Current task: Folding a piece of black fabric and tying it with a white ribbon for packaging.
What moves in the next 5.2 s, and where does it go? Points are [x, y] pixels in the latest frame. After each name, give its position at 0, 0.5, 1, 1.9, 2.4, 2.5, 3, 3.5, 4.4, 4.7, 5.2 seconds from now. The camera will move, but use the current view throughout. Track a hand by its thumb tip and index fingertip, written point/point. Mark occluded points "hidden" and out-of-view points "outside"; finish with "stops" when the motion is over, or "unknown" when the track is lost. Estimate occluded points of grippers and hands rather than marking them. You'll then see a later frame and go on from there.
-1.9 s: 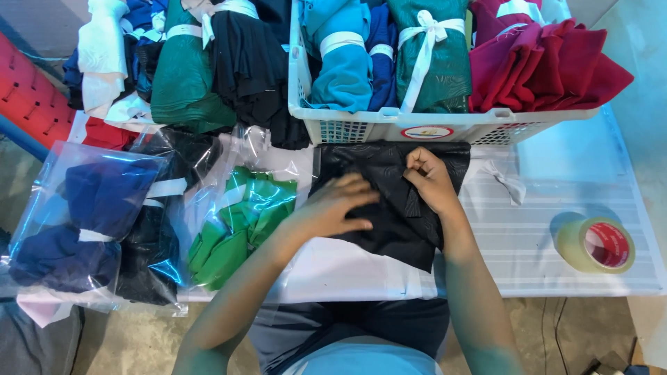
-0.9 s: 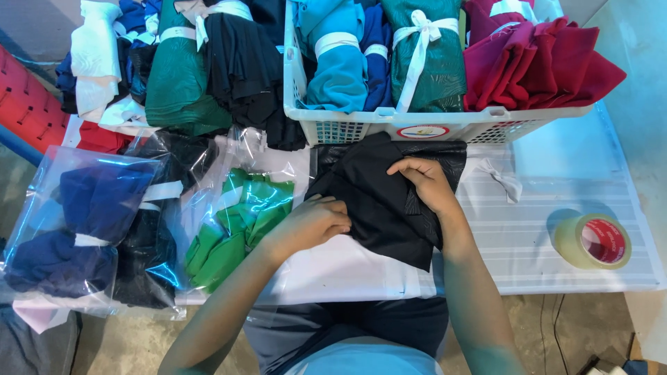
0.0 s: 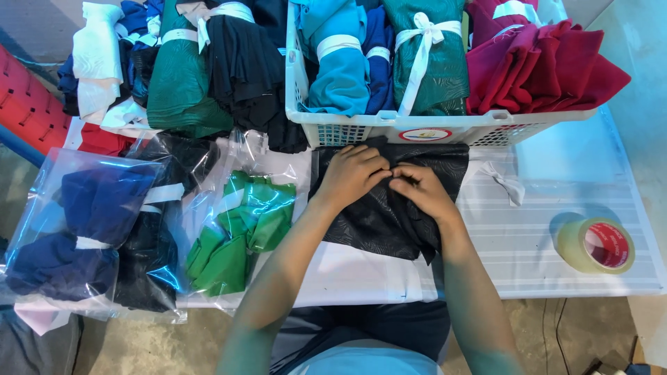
left hand: [390, 171]/[386, 168] [365, 238]/[356, 224] [368, 210]/[360, 214] [358, 195]/[350, 198] [367, 220]/[363, 223] [365, 210]/[361, 217] [349, 203]/[355, 198] [366, 165]/[365, 167] [346, 248]/[348, 229] [351, 229]/[350, 225] [349, 209]/[350, 205]
right hand: [389, 180]/[388, 184] [387, 175]/[382, 177] [393, 175]/[388, 173] [395, 167]/[386, 174] [400, 166]/[389, 173] [400, 167]/[389, 174] [399, 168]/[388, 175] [397, 170]/[392, 180] stops

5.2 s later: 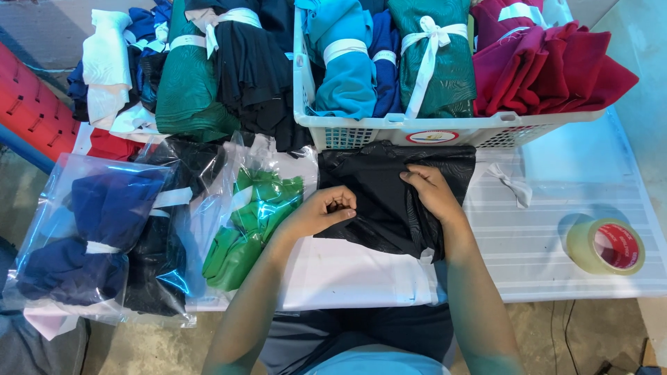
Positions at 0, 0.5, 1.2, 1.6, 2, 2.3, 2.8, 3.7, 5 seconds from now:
left hand: [357, 212]/[358, 208] [354, 229]/[358, 218] [382, 167]/[377, 164] [389, 163]/[375, 155] [383, 198]/[365, 192] [348, 248]/[345, 230] [354, 207]/[347, 218] [376, 168]/[379, 167] [342, 225]/[340, 223]
right hand: [400, 171]/[394, 185] [400, 172]/[395, 186] [400, 170]/[392, 181] [389, 181]/[390, 184] [396, 173]/[390, 179] [398, 168]/[390, 179] [399, 171]/[388, 179] [399, 170]/[395, 184] [394, 175]/[389, 176]

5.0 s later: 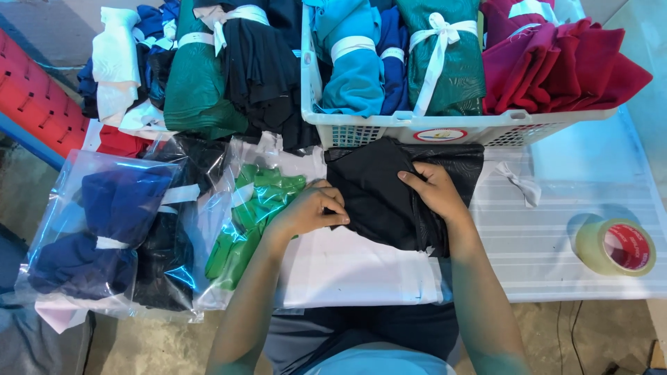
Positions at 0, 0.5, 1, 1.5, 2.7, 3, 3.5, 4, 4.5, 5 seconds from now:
left hand: [348, 222]/[346, 220] [346, 223]/[346, 219] [364, 187]/[362, 192] [401, 153]/[399, 154] [360, 239]/[361, 223] [363, 229]/[362, 224] [364, 225]/[361, 220] [352, 208]/[360, 209] [368, 160]/[368, 160] [383, 155]/[373, 151]
right hand: [401, 172]/[396, 173] [401, 173]/[395, 174] [402, 174]/[397, 174] [406, 172]/[399, 173] [401, 172]/[398, 175] [399, 174]/[398, 177] [400, 174]/[397, 178] [400, 174]/[397, 178] [400, 174]/[397, 179] [390, 180]/[392, 178]

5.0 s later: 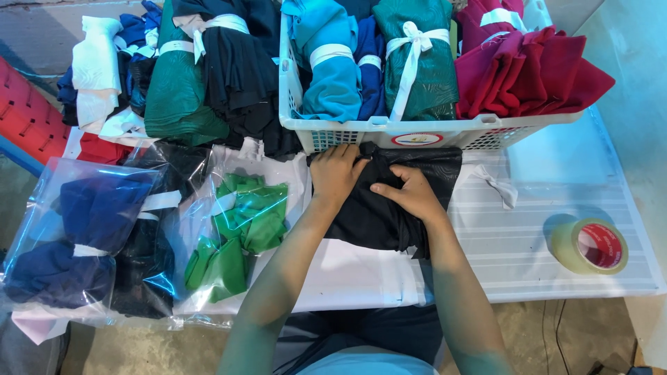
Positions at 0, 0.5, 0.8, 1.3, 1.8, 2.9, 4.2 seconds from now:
left hand: [364, 159]/[355, 156] [333, 246]/[332, 230] [338, 215]/[339, 216] [325, 225]/[322, 228] [358, 166]/[355, 166] [329, 235]/[329, 232] [375, 163]/[375, 161]
right hand: [369, 184]/[372, 182] [375, 176]/[378, 186] [375, 176]/[376, 185] [377, 178]/[378, 188] stops

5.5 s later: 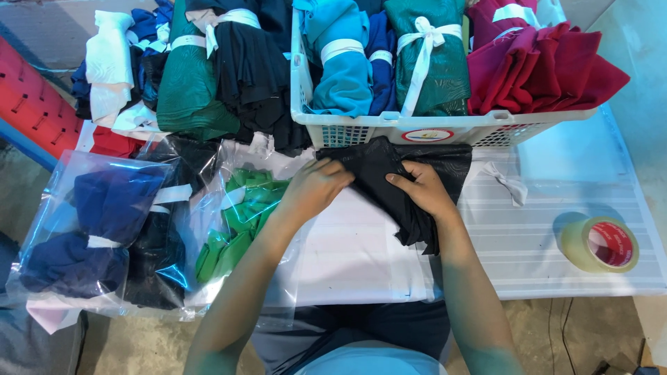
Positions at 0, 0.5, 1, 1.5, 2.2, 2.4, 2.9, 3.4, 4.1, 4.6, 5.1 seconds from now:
stack of black fabric pieces: [401, 184] [405, 185] [407, 186] [407, 186] [399, 196] [397, 195] [394, 200] [383, 206] [383, 203] [401, 206] [381, 226]
left hand: [348, 182]/[350, 182] [374, 159]/[375, 155] [373, 157]/[359, 161] [371, 168]/[362, 185] [337, 141]/[359, 166] [354, 174]/[351, 170] [349, 165]/[346, 147] [382, 178]/[377, 163] [339, 156]/[346, 146] [342, 169]/[376, 159] [351, 188]/[346, 181]
right hand: [386, 174]/[386, 180] [387, 178]/[387, 181] [388, 179]/[388, 166] [395, 177]/[393, 164] [357, 214]/[365, 223] [372, 196]/[363, 211] [425, 160]/[428, 147] [408, 160]/[424, 160] [423, 156]/[440, 164] [462, 169]/[468, 179] [436, 171]/[437, 179]

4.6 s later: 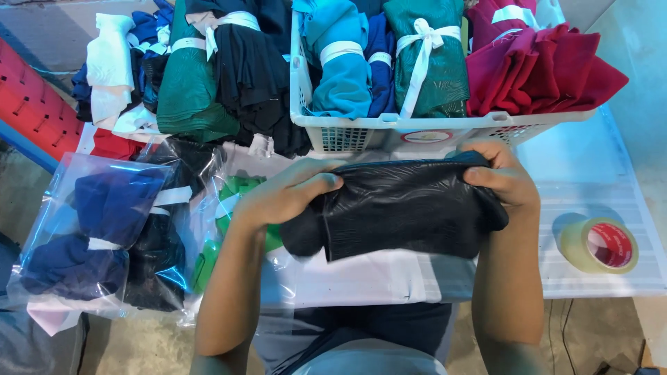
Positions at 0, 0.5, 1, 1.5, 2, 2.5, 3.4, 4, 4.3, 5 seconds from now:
stack of black fabric pieces: [396, 207] [378, 226] [375, 217] [377, 212] stops
left hand: [336, 171]/[371, 160] [347, 189]/[343, 182] [331, 156]/[333, 153] [332, 168]/[332, 147] [352, 178]/[353, 175] [308, 153]/[318, 150] [333, 155]/[334, 152] [341, 165]/[339, 168] [345, 152]/[339, 150] [338, 159]/[337, 154]
right hand: [457, 170]/[464, 179] [433, 172]/[434, 179] [416, 165]/[419, 156] [415, 158]/[425, 148] [417, 157]/[424, 151] [418, 159]/[424, 154] [427, 161]/[427, 153] [431, 159]/[433, 151] [431, 154]/[431, 152] [434, 153]/[435, 152]

